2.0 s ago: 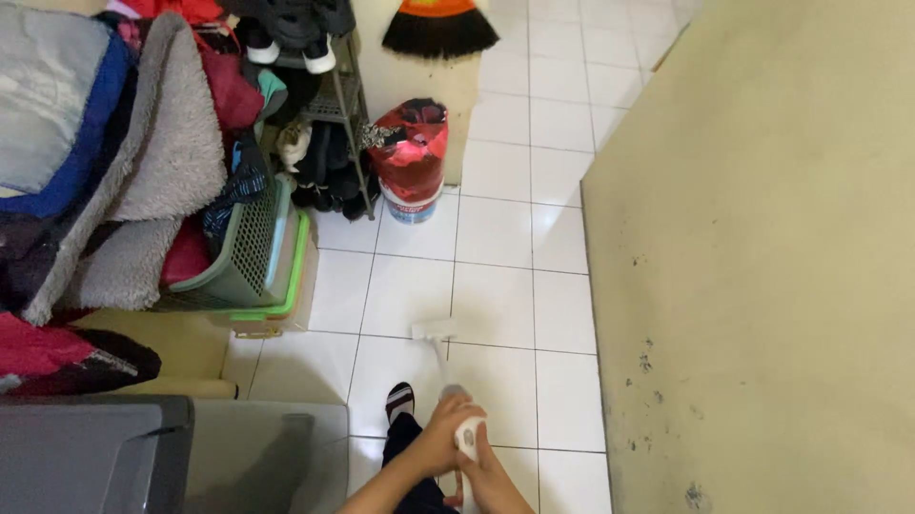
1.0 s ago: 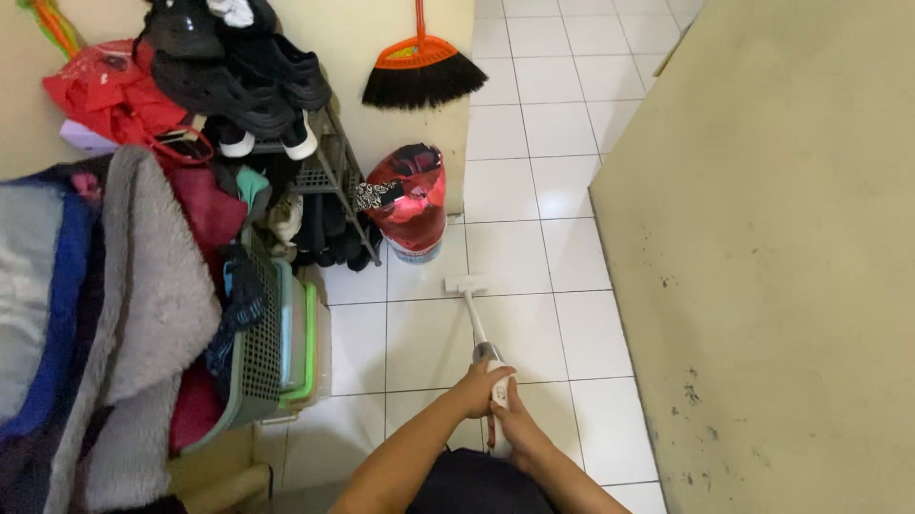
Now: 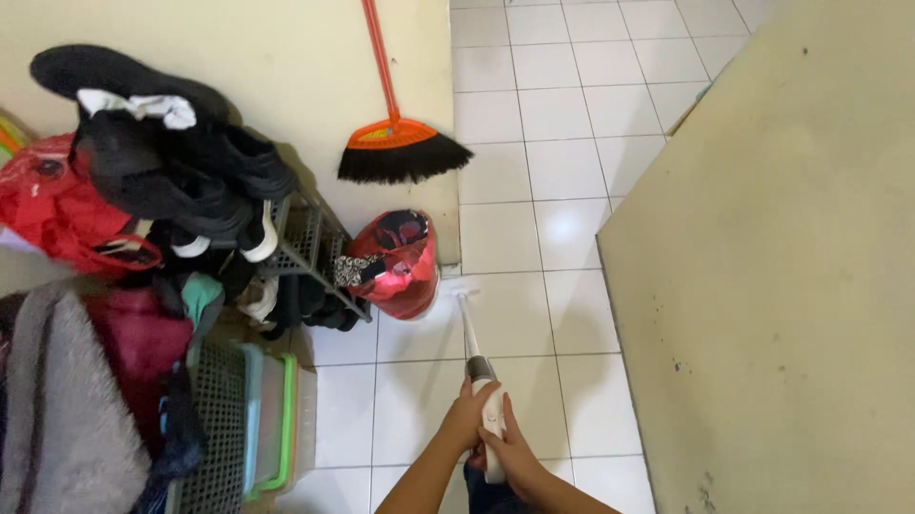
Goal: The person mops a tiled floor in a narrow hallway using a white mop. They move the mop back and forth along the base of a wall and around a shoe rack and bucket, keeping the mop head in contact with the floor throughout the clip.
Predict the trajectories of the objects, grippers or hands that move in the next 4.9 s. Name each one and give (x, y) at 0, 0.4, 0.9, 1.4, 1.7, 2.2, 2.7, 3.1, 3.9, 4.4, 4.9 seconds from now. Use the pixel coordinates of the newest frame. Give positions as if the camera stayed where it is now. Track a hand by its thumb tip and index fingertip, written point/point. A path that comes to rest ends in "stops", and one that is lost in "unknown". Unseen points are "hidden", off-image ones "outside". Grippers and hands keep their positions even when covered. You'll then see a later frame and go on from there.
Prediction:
white stick mop with grey canister: (476, 356) (476, 448) (490, 484) (491, 382) (490, 346) (484, 405) outside outside (530, 424) (507, 315) (499, 273)
left hand: (493, 387)/(483, 377) (499, 482)/(500, 466) outside/(511, 489) (515, 414)/(520, 406) (509, 373)/(489, 361) (505, 449)/(509, 429) outside outside (557, 470)/(565, 454) (534, 371)/(537, 345) (523, 324)/(527, 298)
right hand: (481, 431)/(506, 396) outside/(512, 492) outside (499, 460)/(513, 428) (495, 415)/(511, 392) (477, 493)/(506, 453) outside outside (548, 497)/(556, 463) (517, 371)/(534, 349) (509, 318)/(522, 301)

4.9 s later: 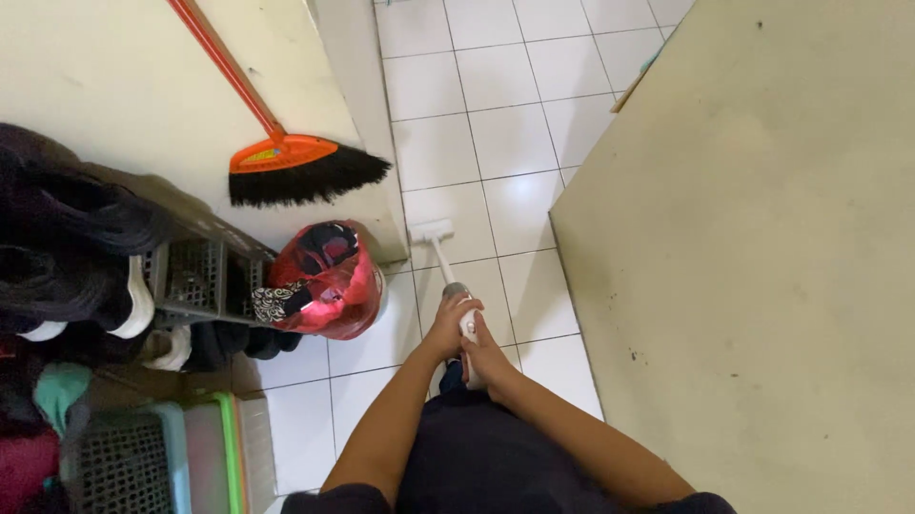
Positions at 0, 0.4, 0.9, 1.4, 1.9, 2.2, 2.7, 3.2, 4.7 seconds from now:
white stick mop with grey canister: (452, 283) (458, 322) (499, 428) (554, 465) (528, 368) (512, 332) (544, 387) (583, 462) (566, 363)
left hand: (482, 335)/(485, 307) (489, 375)/(488, 349) (531, 479)/(538, 455) outside/(594, 496) (552, 421)/(564, 402) (532, 395)/(542, 371) (573, 443)/(584, 419) outside/(623, 486) (586, 426)/(603, 400)
right hand: (465, 336)/(479, 311) (456, 397)/(472, 362) outside/(535, 475) outside/(584, 510) (554, 454)/(557, 417) (528, 412)/(539, 384) (575, 472)/(578, 435) outside/(618, 509) (597, 454)/(599, 418)

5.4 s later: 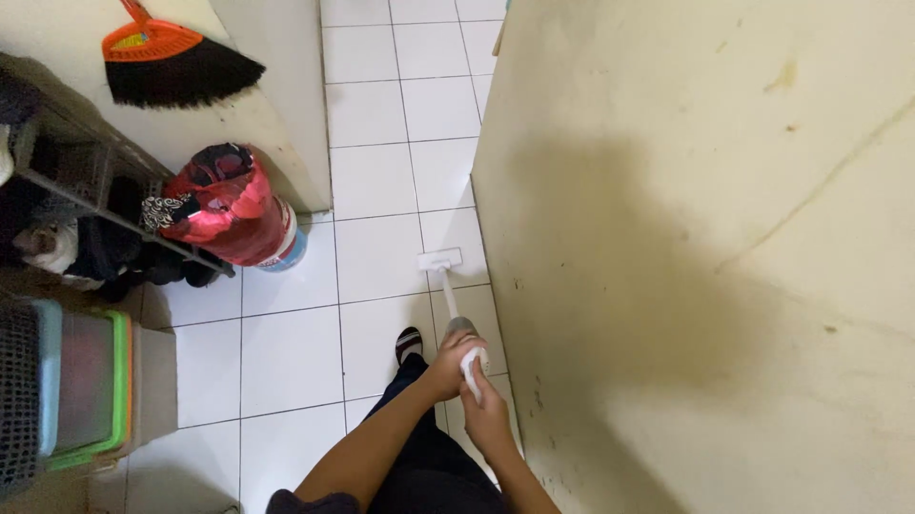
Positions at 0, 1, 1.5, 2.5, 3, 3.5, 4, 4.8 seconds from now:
white stick mop with grey canister: (456, 317) (433, 201) (462, 285) (456, 234) (460, 225) (478, 313) (469, 293) (462, 218)
left hand: (479, 372)/(488, 345) (444, 270)/(459, 239) (483, 352)/(494, 324) (465, 303)/(482, 273) (477, 301)/(490, 263) (506, 379)/(509, 343) (493, 359)/(500, 329) (468, 289)/(490, 254)
right hand: (463, 388)/(472, 361) (436, 258)/(445, 240) (470, 357)/(488, 334) (458, 299)/(473, 276) (465, 281)/(482, 265) (488, 398)/(507, 355) (478, 366)/(491, 332) (472, 274)/(488, 260)

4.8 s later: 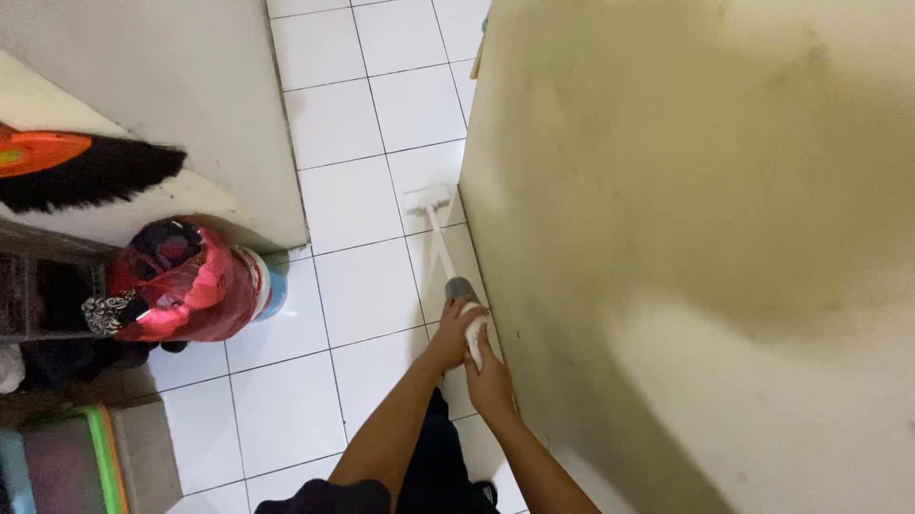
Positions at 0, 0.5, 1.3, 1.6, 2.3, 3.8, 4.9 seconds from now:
white stick mop with grey canister: (453, 277) (495, 389) (486, 325) (477, 264) (483, 346) (474, 358) outside
left hand: (466, 349)/(487, 312) (530, 457)/(539, 423) (517, 388)/(524, 358) (499, 330)/(516, 298) (496, 409)/(518, 375) (504, 420)/(514, 399) outside
right hand: (469, 352)/(486, 327) (518, 481)/(533, 444) (508, 410)/(517, 376) (497, 337)/(508, 310) (507, 442)/(527, 384) (497, 441)/(503, 413) outside

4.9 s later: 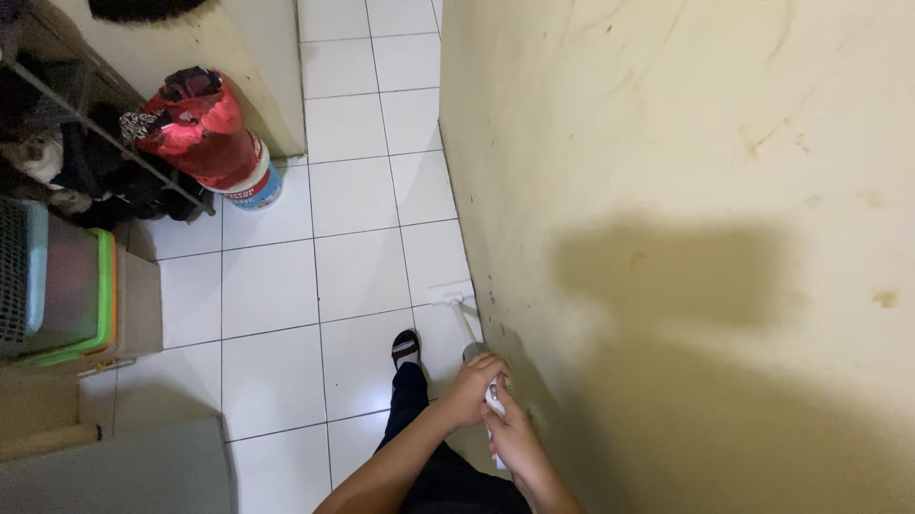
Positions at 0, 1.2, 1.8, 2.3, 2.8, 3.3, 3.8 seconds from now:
white stick mop with grey canister: (473, 343) (458, 297) (447, 328) (423, 248) (410, 228) (424, 310) (428, 342)
left hand: (500, 393)/(506, 375) (479, 355)/(488, 337) (471, 386)/(482, 361) (445, 309)/(456, 284) (427, 292)/(438, 267) (449, 371)/(456, 350) (455, 394)/(462, 380)
right hand: (485, 410)/(495, 383) (472, 359)/(478, 338) (468, 385)/(476, 363) (434, 300)/(442, 288) (415, 279)/(443, 268) (426, 382)/(458, 359) (436, 405)/(445, 370)

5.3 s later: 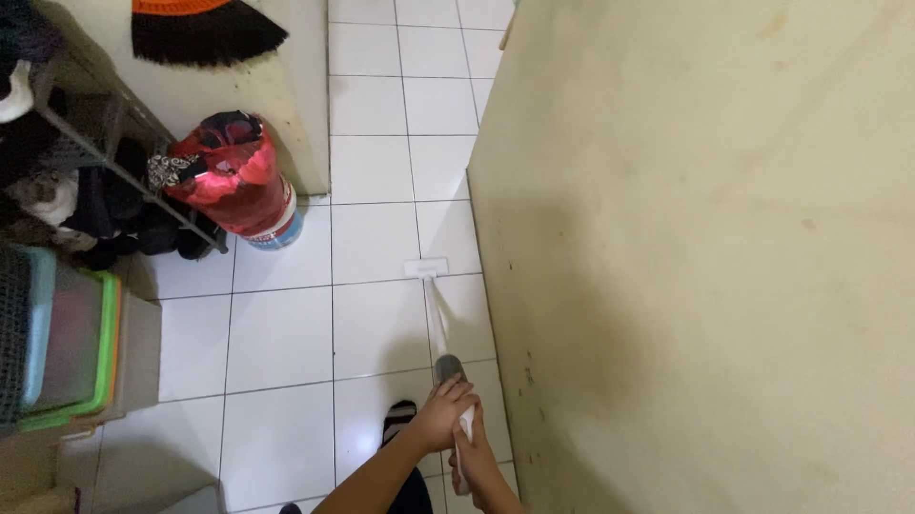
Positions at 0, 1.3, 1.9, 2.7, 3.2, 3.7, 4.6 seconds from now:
white stick mop with grey canister: (445, 354) (415, 330) (393, 284) (392, 473) (376, 425) (372, 300) (372, 390)
left hand: (470, 427)/(478, 399) (434, 403)/(447, 380) (404, 356)/(420, 331) outside (389, 500)/(412, 467) (379, 373)/(402, 346) (386, 467)/(406, 433)
right hand: (458, 422)/(480, 401) (424, 402)/(447, 381) (395, 346)/(417, 331) outside/(431, 493) (381, 505)/(411, 462) (366, 362)/(396, 344) (372, 470)/(402, 439)

